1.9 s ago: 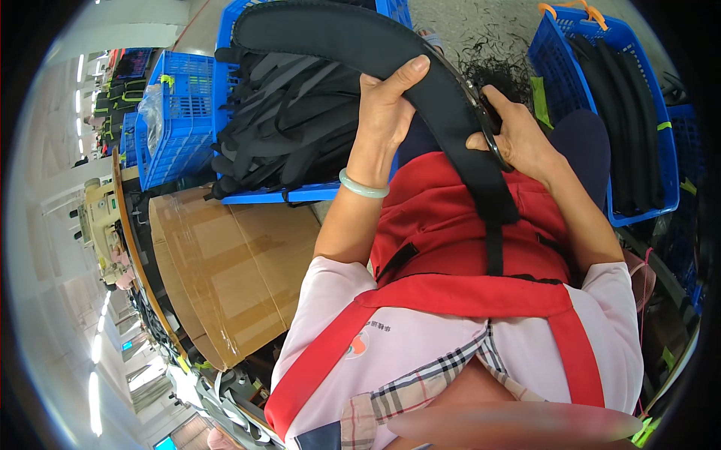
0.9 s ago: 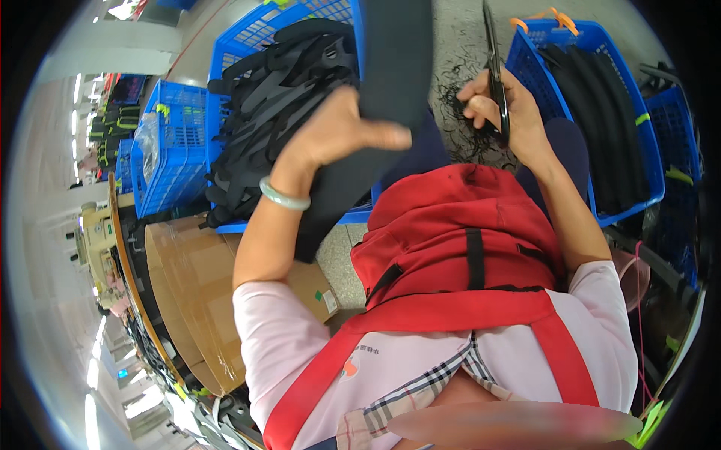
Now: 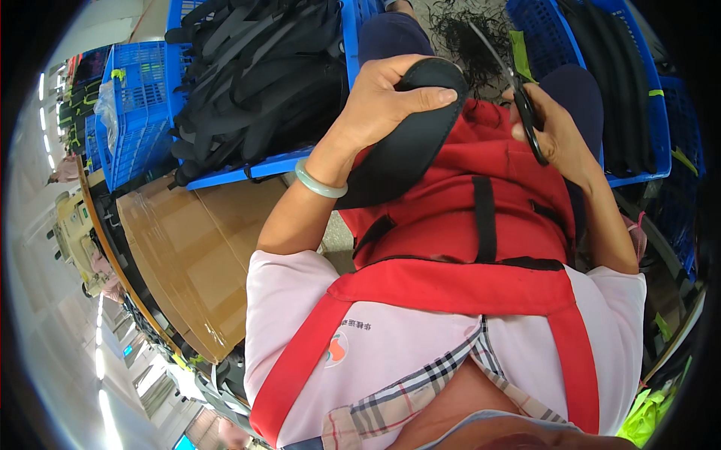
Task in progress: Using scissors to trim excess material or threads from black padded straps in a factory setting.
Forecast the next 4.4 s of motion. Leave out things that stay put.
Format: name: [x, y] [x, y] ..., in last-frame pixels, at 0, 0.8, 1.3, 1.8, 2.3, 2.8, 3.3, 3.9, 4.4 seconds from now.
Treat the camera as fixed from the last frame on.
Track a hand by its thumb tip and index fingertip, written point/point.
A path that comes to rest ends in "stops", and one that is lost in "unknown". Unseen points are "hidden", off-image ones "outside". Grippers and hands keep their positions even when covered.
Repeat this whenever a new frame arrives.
black-handled scissors: [516, 88] [537, 133] [539, 135] [548, 141] [553, 139] [548, 135] [477, 105] [487, 77] [489, 123]
black padded strap: [394, 155] [397, 179] [392, 188] [396, 194] [400, 200] [403, 201] [401, 195] [331, 67] [343, 59]
left hand: [452, 98]/[453, 80] [467, 148]/[475, 127] [471, 155]/[477, 134] [480, 162]/[481, 146] [488, 175]/[484, 162] [492, 178]/[488, 168] [465, 154]/[465, 116] [438, 116]/[438, 101] [404, 94]/[393, 72]
right hand: [508, 125]/[521, 108] [540, 181]/[546, 138] [546, 192]/[558, 144] [552, 189]/[572, 153] [571, 186]/[583, 146] [572, 184]/[582, 133] [488, 151]/[494, 133] [445, 116]/[448, 98] [484, 185]/[499, 136]

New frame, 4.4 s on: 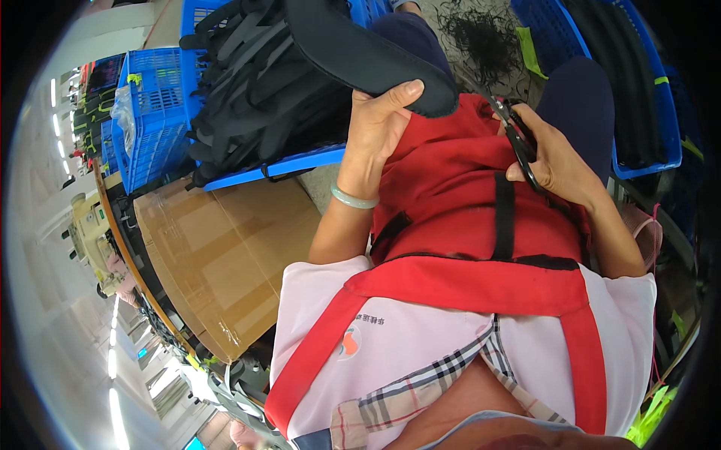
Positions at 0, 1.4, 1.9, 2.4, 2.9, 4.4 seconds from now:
black-handled scissors: [500, 112] [485, 112] [481, 109] [481, 105] [472, 92] [470, 91]
black padded strap: [355, 54] [375, 54] [374, 56] [382, 51] [368, 48] [366, 51]
left hand: [415, 86]/[403, 64] [439, 96]/[433, 82] [440, 101]/[432, 85] [414, 80]/[407, 60] [420, 81]/[410, 64] [415, 84]/[405, 65]
right hand: [499, 174]/[511, 126] [478, 170]/[499, 120] [479, 171]/[502, 120] [480, 137]/[499, 120] [477, 141]/[488, 98] [490, 140]/[485, 95]

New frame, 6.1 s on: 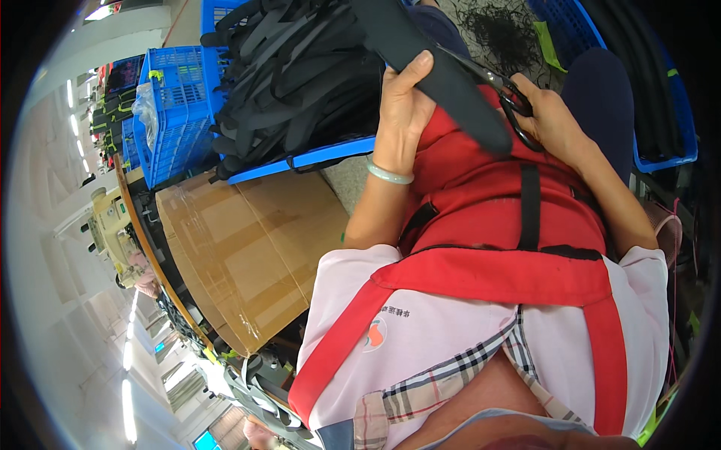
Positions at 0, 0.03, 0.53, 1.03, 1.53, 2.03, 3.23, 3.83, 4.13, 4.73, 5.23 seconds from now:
black-handled scissors: [499, 84] [500, 84] [495, 83] [499, 111] [498, 68] [491, 74] [495, 84] [485, 74] [484, 69] [481, 56] [466, 33]
black padded strap: [403, 43] [404, 40] [409, 43] [417, 45] [437, 73] [446, 74] [449, 86] [449, 81] [453, 83] [438, 62] [408, 50]
left hand: [430, 60]/[423, 47] [433, 60]/[425, 47] [451, 67]/[440, 51] [409, 61]/[404, 53] [421, 60]/[414, 47] [442, 66]/[432, 49] [419, 58]/[414, 47] [438, 67]/[428, 55] [442, 66]/[431, 53] [406, 35]/[402, 28] [391, 35]/[384, 28]
right hand: [510, 113]/[515, 97] [509, 113]/[514, 96] [500, 109]/[507, 89] [517, 126]/[505, 103] [511, 117]/[506, 70] [498, 115]/[499, 77] [503, 113]/[506, 90] [490, 103]/[495, 82] [489, 101]/[493, 83] [484, 82]/[493, 71] [482, 68]/[494, 40]

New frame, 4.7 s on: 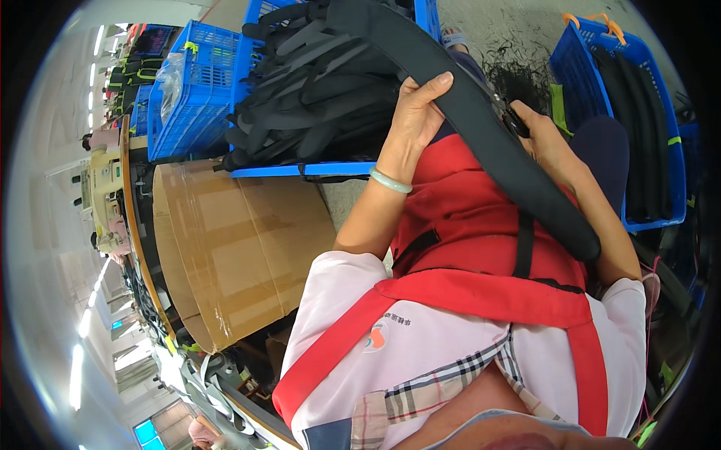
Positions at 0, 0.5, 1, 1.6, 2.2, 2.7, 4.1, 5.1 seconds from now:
black-handled scissors: [502, 109] [496, 86] [491, 107] [495, 112] [498, 122] [493, 123] [490, 125] [483, 114]
black padded strap: [467, 107] [448, 94] [454, 114] [454, 114] [455, 118] [454, 122] [446, 120] [444, 114]
left hand: [446, 77]/[444, 70] [434, 74]/[429, 66] [442, 87]/[438, 81] [446, 96]/[442, 88] [443, 100]/[442, 91] [443, 108]/[442, 99] [437, 102]/[430, 90] [431, 94]/[424, 81]
right hand: [501, 132]/[510, 124] [503, 119]/[517, 97] [487, 136]/[497, 114] [488, 145]/[511, 128] [493, 152]/[513, 139] [490, 164]/[504, 139] [481, 154]/[502, 141] [473, 145]/[492, 125]

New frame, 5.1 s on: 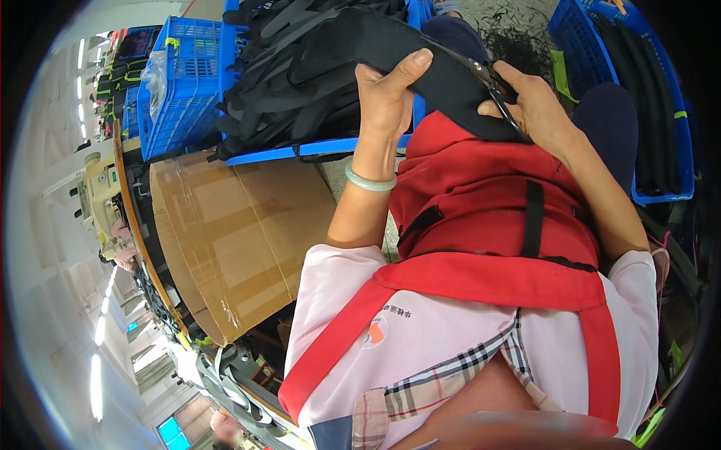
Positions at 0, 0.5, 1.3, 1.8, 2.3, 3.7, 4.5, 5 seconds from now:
black-handled scissors: [484, 78] [480, 72] [474, 71] [473, 70] [471, 66] [634, 75] [572, 52] [474, 85]
black padded strap: [442, 81] [436, 75] [434, 77] [433, 77] [432, 73] [650, 88] hidden hidden
black padded strap: hidden hidden hidden hidden hidden hidden [245, 101] [390, 58]
left hand: [426, 57]/[416, 44] [419, 52]/[410, 42] [388, 47]/[384, 27] [384, 49]/[378, 24] [394, 38]/[387, 18] [380, 61]/[380, 55] [256, 91]/[248, 81] [358, 8]/outside
right hand: [475, 110]/[495, 89] [472, 108]/[487, 76] [464, 111]/[483, 78] [462, 112]/[483, 76] [459, 101]/[478, 86] [627, 80]/[630, 79] [566, 59]/[567, 56] [465, 118]/[471, 112]

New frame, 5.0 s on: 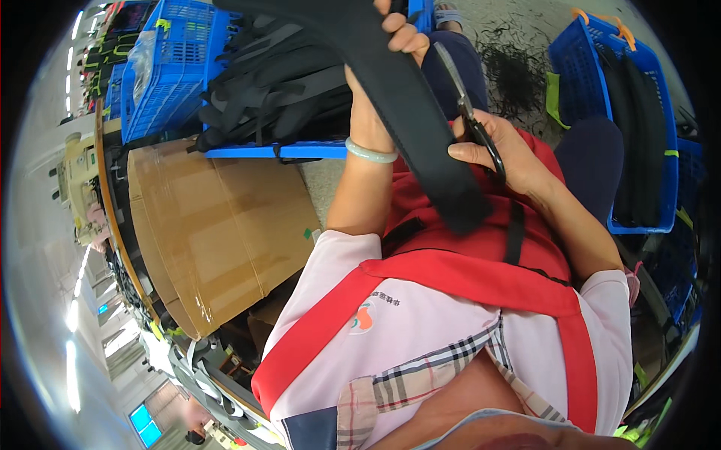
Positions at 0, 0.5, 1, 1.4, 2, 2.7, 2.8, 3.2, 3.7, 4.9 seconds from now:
black-handled scissors: [469, 115] [498, 106] [486, 98] [486, 85] [562, 56] [528, 88] [556, 99] [549, 99] [522, 92] [506, 132]
black padded strap: [389, 79] [415, 65] [408, 57] [417, 38] [448, 115] [442, 170] [466, 150] [405, 43] [384, 54] [373, 63]
left hand: [364, 20]/[397, 0] [414, 62]/[418, 54] [404, 47]/[397, 35] [437, 47]/[431, 33] [444, 151]/[442, 130] [490, 133]/[484, 121] [494, 132]/[492, 118] [483, 104]/[483, 78] [476, 105]/[466, 76] [453, 84]/[446, 62]
right hand: [454, 147]/[461, 140] [480, 140]/[492, 130] [475, 145]/[489, 113] [471, 126]/[485, 98] [530, 70]/[533, 67] [503, 112]/[506, 102] [527, 98]/[523, 89] [514, 106]/[511, 100] [485, 111]/[498, 109] [491, 178]/[506, 150]

